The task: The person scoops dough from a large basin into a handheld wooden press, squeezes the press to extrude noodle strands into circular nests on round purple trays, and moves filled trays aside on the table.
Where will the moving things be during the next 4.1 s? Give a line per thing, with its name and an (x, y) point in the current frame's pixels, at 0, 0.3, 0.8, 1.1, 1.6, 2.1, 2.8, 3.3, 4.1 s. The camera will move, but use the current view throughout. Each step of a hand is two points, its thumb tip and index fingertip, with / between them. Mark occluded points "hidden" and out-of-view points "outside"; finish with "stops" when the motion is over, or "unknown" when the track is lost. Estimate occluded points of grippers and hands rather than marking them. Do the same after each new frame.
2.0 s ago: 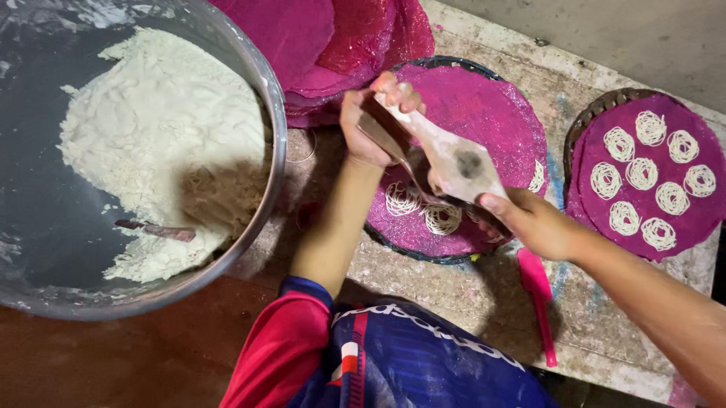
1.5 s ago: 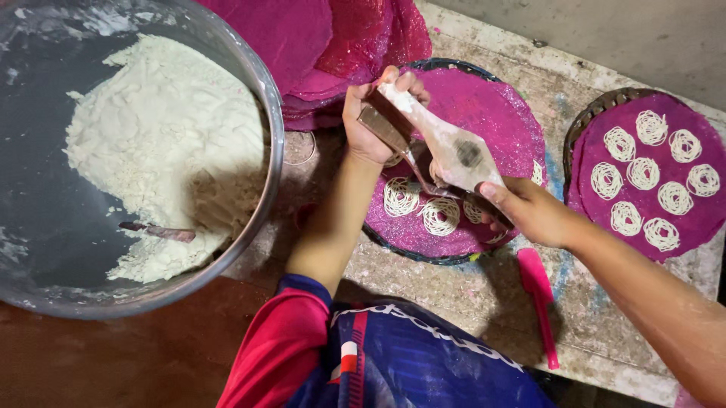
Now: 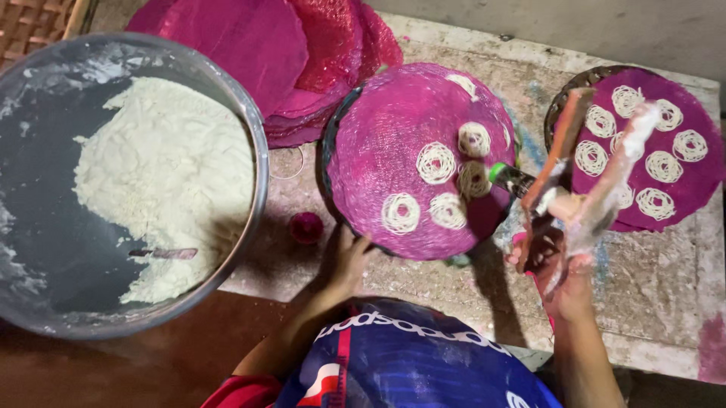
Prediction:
wooden noodle press: (576, 206) (493, 185) (475, 161) (528, 179) (557, 220) (436, 193) (404, 168) (416, 161) (414, 151)
round purple mesh sheet with noodle nests: (420, 159) (414, 158) (418, 154) (423, 154) (426, 170) (432, 171) stops
black woven round tray with green handles: (415, 162) (405, 165) (415, 162) (421, 158) (424, 172) (431, 174) stops
left hand: (369, 231)/(363, 214) (353, 202)/(317, 173) (360, 130)/(333, 105) (348, 153)/(346, 150) (348, 156)/(355, 133) (326, 120)/(367, 118) (303, 106)/(331, 119) (325, 108)/(359, 114) (306, 92)/(348, 92)
right hand: (590, 262)/(535, 223) (536, 225)/(486, 216) (531, 180)/(487, 207) (577, 223)/(508, 210) (596, 270)/(523, 246) (482, 204)/(471, 250) (438, 187)/(448, 209) (450, 180)/(458, 201) (452, 157)/(453, 202)

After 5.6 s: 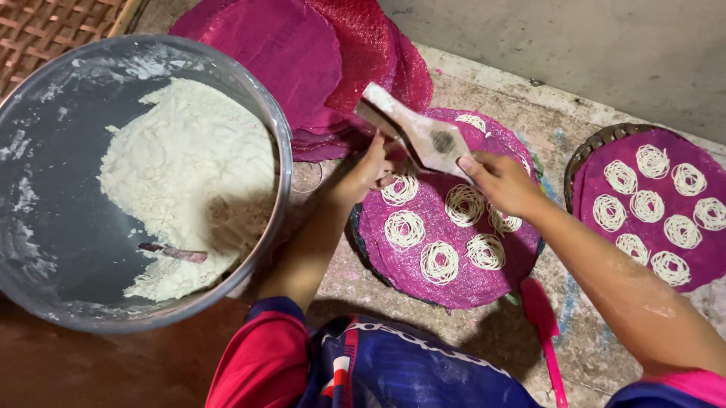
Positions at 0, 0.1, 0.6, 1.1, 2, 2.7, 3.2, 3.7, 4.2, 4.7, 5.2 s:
wooden noodle press: (432, 143) (440, 134) (474, 148) (472, 132) (482, 126) (380, 269) (177, 303) (94, 229) (57, 191) (48, 201) (56, 151)
dough-covered knife: (172, 252) (172, 252) (172, 252) (172, 252) (172, 252) hidden hidden hidden hidden (89, 169) (130, 189)
left hand: (380, 128)/(403, 140) (375, 136)/(389, 137) (392, 78)/(413, 102) (392, 73)/(411, 92) (438, 101)/(450, 142) (394, 313)/(431, 298) (158, 294)/(181, 264) (139, 262)/(144, 273) (88, 226)/(83, 213) (58, 249)/(63, 236) (92, 196)/(77, 170)
right hand: (465, 163)/(469, 172) (473, 156)/(468, 167) (512, 163)/(512, 196) (505, 149)/(511, 169) (514, 145)/(509, 156) (471, 324)/(476, 243) (236, 345)/(270, 314) (104, 180)/(55, 178) (202, 244)/(195, 229) (174, 190)/(138, 160) (171, 205)/(158, 178)

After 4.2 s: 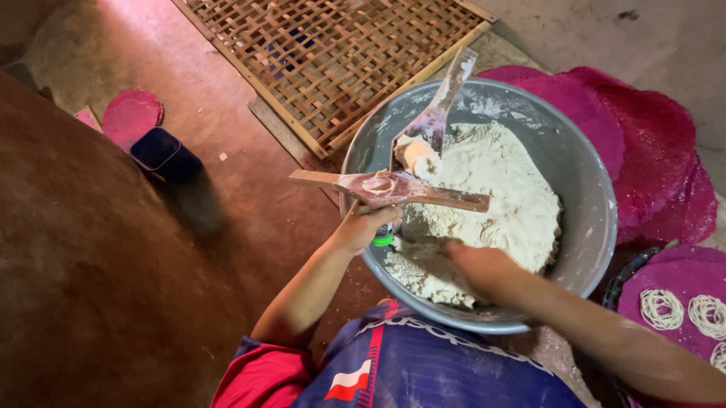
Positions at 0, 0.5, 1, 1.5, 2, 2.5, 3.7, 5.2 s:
wooden noodle press: (397, 176) (404, 184) (430, 152) (406, 177) (425, 183) (392, 159) (376, 165) (395, 169)
dough-covered knife: hidden (507, 190) (476, 207) (539, 203) (510, 186) (519, 181) (480, 250) (486, 291)
left hand: (398, 211)/(401, 200) (389, 222)/(393, 213) (431, 195)/(428, 170) (413, 214)/(397, 142) (434, 214)/(401, 134) (396, 200)/(399, 174) (389, 182)/(383, 167) (409, 190)/(377, 136)
right hand: (460, 268)/(452, 251) (557, 236)/(545, 201) (495, 234)/(495, 208) (600, 234)/(587, 221) (527, 222)/(528, 187) (539, 216)/(535, 183) (535, 276)/(499, 243) (517, 302)/(496, 289)

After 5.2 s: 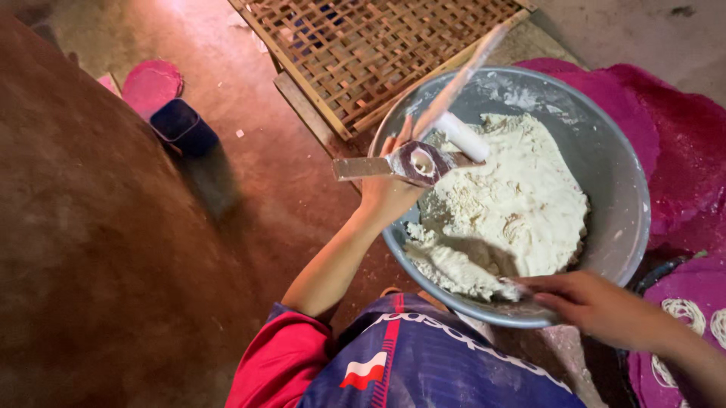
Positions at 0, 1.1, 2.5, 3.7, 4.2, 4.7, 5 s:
wooden noodle press: (423, 155) (465, 188) (458, 135) (425, 148) (458, 147) (465, 160) (538, 237)
dough-covered knife: (505, 286) (533, 204) (508, 199) (496, 143) (494, 185) (474, 261) (474, 261)
left hand: (434, 178)/(407, 119) (464, 220)/(469, 159) (465, 155)/(454, 80) (437, 172)/(437, 118) (452, 163)/(446, 99) (455, 197)/(465, 176) (474, 274)/(513, 260)
right hand: (534, 299)/(513, 285) (546, 240)/(524, 219) (501, 243)/(503, 217) (532, 227)/(526, 183) (495, 225)/(495, 201) (503, 232)/(507, 201) (643, 245)/(620, 164)

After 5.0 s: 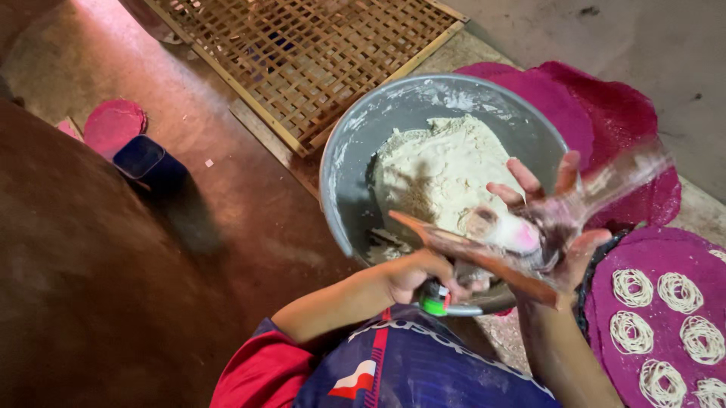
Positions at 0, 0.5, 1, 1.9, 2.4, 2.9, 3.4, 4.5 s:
wooden noodle press: (505, 240) (485, 307) (521, 328) outside outside (667, 380) (660, 305) (647, 286)
round purple mesh sheet with noodle nests: (672, 326) (672, 326) (672, 326) (633, 329) (675, 352) stops
black woven round tray with green handles: (665, 326) (665, 326) (665, 326) (617, 327) (652, 351) stops
left hand: (452, 283)/(486, 265) (465, 311)/(485, 275) (457, 325)/(487, 311) (523, 221)/(529, 221) (476, 322)/(472, 291) (588, 247)/(634, 248) (583, 191)/(604, 205) (581, 209)/(598, 227)
right hand: (594, 239)/(566, 165) (504, 327)/(531, 301) (632, 393)/(598, 337) outside outside outside/(623, 391) (695, 342)/(650, 373) (687, 323)/(662, 354)

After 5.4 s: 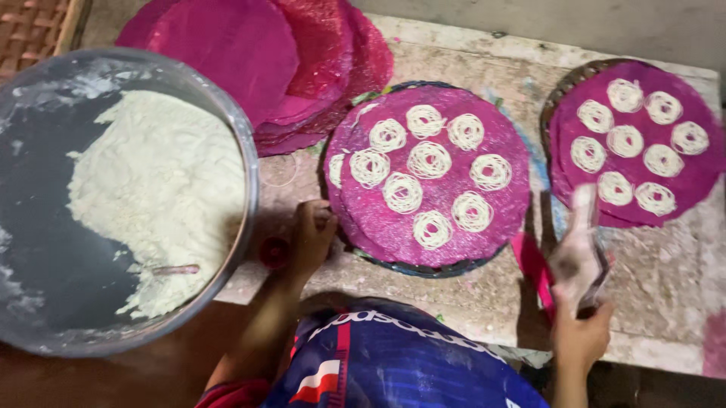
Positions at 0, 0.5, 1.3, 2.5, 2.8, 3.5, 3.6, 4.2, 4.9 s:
wooden noodle press: (580, 263) (545, 289) (545, 289) (545, 289) (545, 289) (562, 280) (560, 278) (583, 264) (579, 273)
round purple mesh sheet with noodle nests: (429, 176) (429, 176) (417, 171) (528, 166) (669, 207) (662, 218) stops
black woven round tray with green handles: (427, 179) (427, 179) (427, 179) (427, 179) (427, 179) (427, 179) (427, 179) (446, 171) (443, 171)
empty round purple mesh sheet: (221, 57) (221, 57) (221, 57) (221, 57) (221, 57) (221, 57) (221, 57) (221, 57) (254, 27)
left hand: (335, 218)/(327, 205) (332, 206)/(323, 201) (328, 194)/(321, 186) (412, 130)/(416, 123) (585, 137)/(585, 137) (333, 170)/(330, 156) (307, 200)/(304, 186) (354, 136)/(333, 110) (312, 57)/(306, 40)
right hand: (558, 291)/(591, 297) (537, 192)/(556, 170) (485, 136)/(504, 118) (626, 152)/(626, 138) outside (558, 312)/(597, 289) (544, 311)/(586, 277) (534, 279)/(577, 249) (536, 302)/(569, 279)

